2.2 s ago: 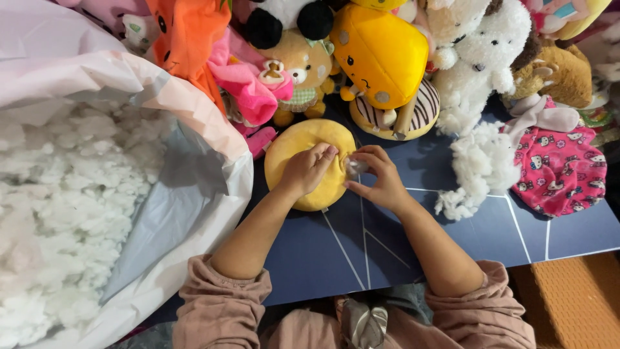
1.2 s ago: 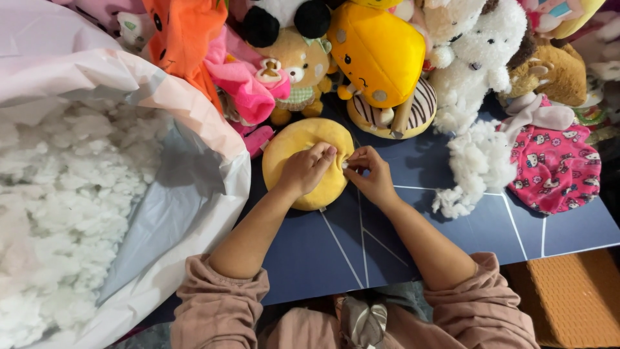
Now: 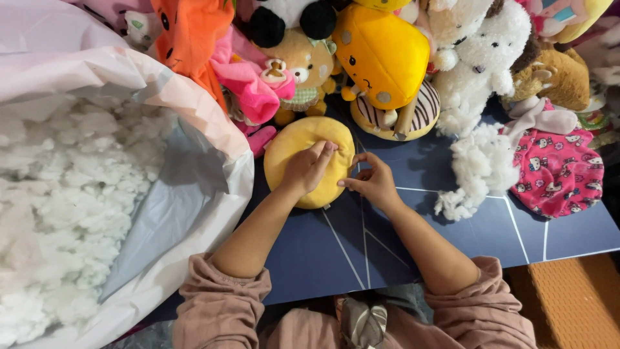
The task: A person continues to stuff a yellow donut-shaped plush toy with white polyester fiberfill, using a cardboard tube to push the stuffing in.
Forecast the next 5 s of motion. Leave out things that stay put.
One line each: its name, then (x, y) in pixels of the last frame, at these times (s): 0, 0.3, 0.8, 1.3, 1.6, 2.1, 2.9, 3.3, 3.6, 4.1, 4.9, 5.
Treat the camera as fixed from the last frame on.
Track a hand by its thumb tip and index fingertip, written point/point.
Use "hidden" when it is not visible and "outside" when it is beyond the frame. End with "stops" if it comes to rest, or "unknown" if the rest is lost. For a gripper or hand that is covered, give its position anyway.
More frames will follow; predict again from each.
left hand: (334, 142)/(336, 149) (330, 141)/(335, 148) (334, 142)/(341, 155) (334, 143)/(338, 147) (335, 143)/(340, 148) (337, 144)/(342, 148) (337, 144)/(341, 150) (334, 142)/(340, 147) (333, 143)/(338, 148) (333, 143)/(338, 147) (337, 146)/(339, 149) (344, 158)/(340, 147)
right hand: (340, 182)/(350, 162) (337, 197)/(336, 157) (336, 200)/(334, 182) (353, 175)/(351, 154) (456, 123)/(460, 106) (439, 133)/(447, 93) (391, 170)/(373, 155) (353, 177)/(357, 164) (358, 174)/(358, 140) (368, 160)/(368, 153) (365, 154)/(364, 145) (364, 156)/(361, 152)

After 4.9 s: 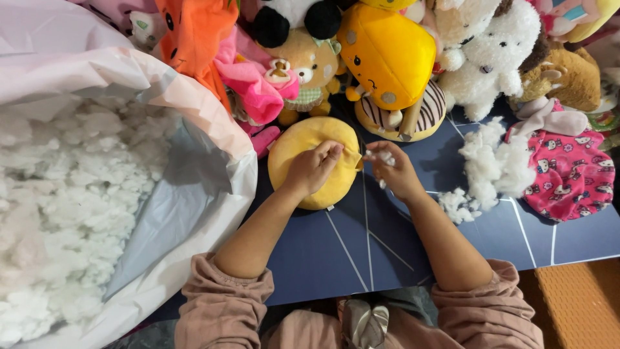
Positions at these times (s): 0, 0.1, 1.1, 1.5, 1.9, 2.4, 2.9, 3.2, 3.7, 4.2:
white fiberfill wad: (382, 161) (381, 162) (360, 170) (362, 176) (362, 172) (360, 175) (359, 181) (361, 184) (365, 177) (365, 176)
left hand: (340, 147)/(342, 150) (347, 159)/(343, 148) (351, 182)/(342, 149) (348, 184)/(342, 150) stops
right hand: (368, 154)/(367, 146) (368, 157)/(365, 153) (356, 181)/(354, 170) (351, 177)/(357, 163) (353, 168)/(356, 163) (359, 170)/(363, 155) (354, 178)/(348, 171) (353, 175)/(356, 172) (350, 175)/(354, 167) (363, 188)/(356, 167)

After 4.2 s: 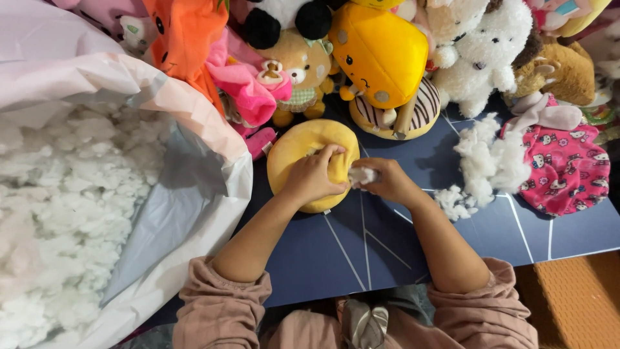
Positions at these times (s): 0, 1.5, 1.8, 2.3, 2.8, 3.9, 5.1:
white fiberfill wad: (361, 175) (350, 170) (351, 172) (354, 176) stops
right hand: (360, 188)/(352, 167) (356, 173)/(353, 164) (352, 176)/(348, 164) (360, 173)/(352, 165) (355, 170)/(352, 164) (342, 183)/(337, 178) (343, 176)/(339, 169)

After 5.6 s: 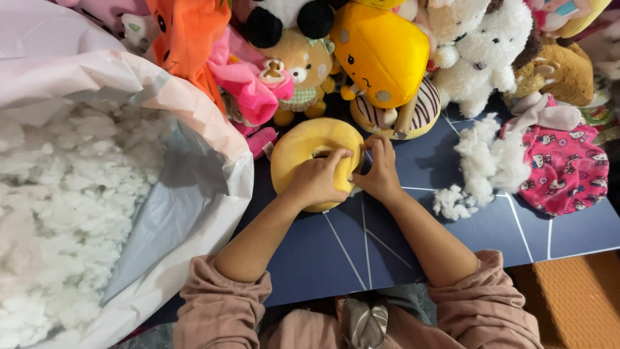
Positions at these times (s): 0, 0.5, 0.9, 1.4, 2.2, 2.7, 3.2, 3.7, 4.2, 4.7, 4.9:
white fiberfill wad: (354, 183) (357, 182) (357, 178) (357, 177) hidden hidden (362, 181) (360, 169) hidden hidden hidden
right hand: (348, 171)/(364, 152) (357, 169)/(364, 145) (355, 167)/(365, 148) (359, 177)/(363, 165) (355, 183)/(350, 162) (355, 173)/(355, 169) (372, 181)/(370, 166) (356, 169)/(360, 163) (359, 166)/(363, 143) (405, 171)/(405, 155) (437, 201)/(446, 175)

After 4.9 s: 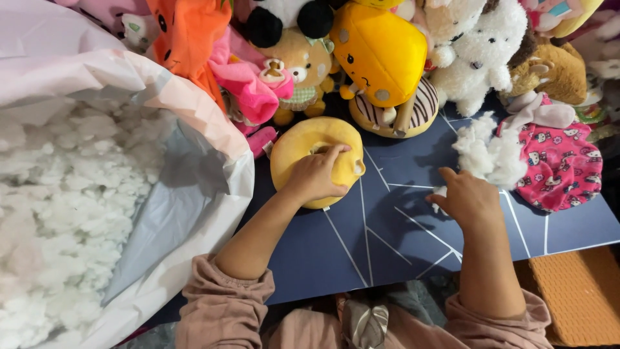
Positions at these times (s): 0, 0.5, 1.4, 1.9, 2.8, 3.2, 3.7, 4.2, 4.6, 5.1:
white fiberfill clump: (440, 198) (433, 178) (362, 149) (362, 150) (361, 157) (371, 143) (371, 143) hidden hidden hidden
left hand: (346, 191)/(348, 148) (347, 191)/(348, 148) (344, 180)/(337, 140) (345, 185)/(341, 145) (341, 194)/(344, 150) (341, 192)/(344, 148) (336, 197)/(346, 157) (340, 173)/(350, 161) (346, 180)/(342, 151) (346, 181)/(345, 152)
right hand: (433, 198)/(442, 173) (411, 191)/(404, 185) (351, 160)/(356, 154) (359, 159)/(366, 144) (354, 169)/(355, 163) (353, 171)/(351, 163) (351, 174)/(360, 160) (346, 178)/(349, 131) (348, 182)/(350, 129) (347, 183)/(349, 133)

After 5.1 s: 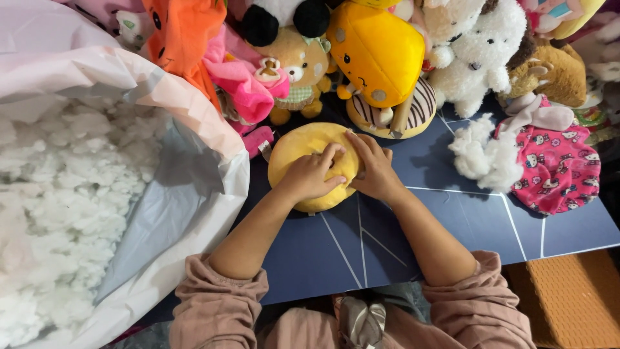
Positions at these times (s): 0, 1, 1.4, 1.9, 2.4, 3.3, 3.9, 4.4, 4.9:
white fiberfill clump: hidden (366, 164) (356, 162) (346, 172) (354, 178) (352, 172) hidden hidden (358, 191)
left hand: (344, 182)/(343, 152) (334, 168)/(332, 141) (335, 166)/(340, 140) (328, 158)/(342, 140) (333, 184)/(346, 145) (338, 183)/(337, 135) (336, 199)/(347, 151) (341, 198)/(350, 155) (342, 201)/(348, 161)
right hand: (346, 183)/(348, 133) (363, 179)/(360, 145) (365, 165)/(356, 156) (350, 174)/(348, 164) (353, 175)/(355, 139) (355, 172)/(351, 166) (351, 177)/(343, 140) (349, 179)/(342, 148) (352, 181)/(344, 151)

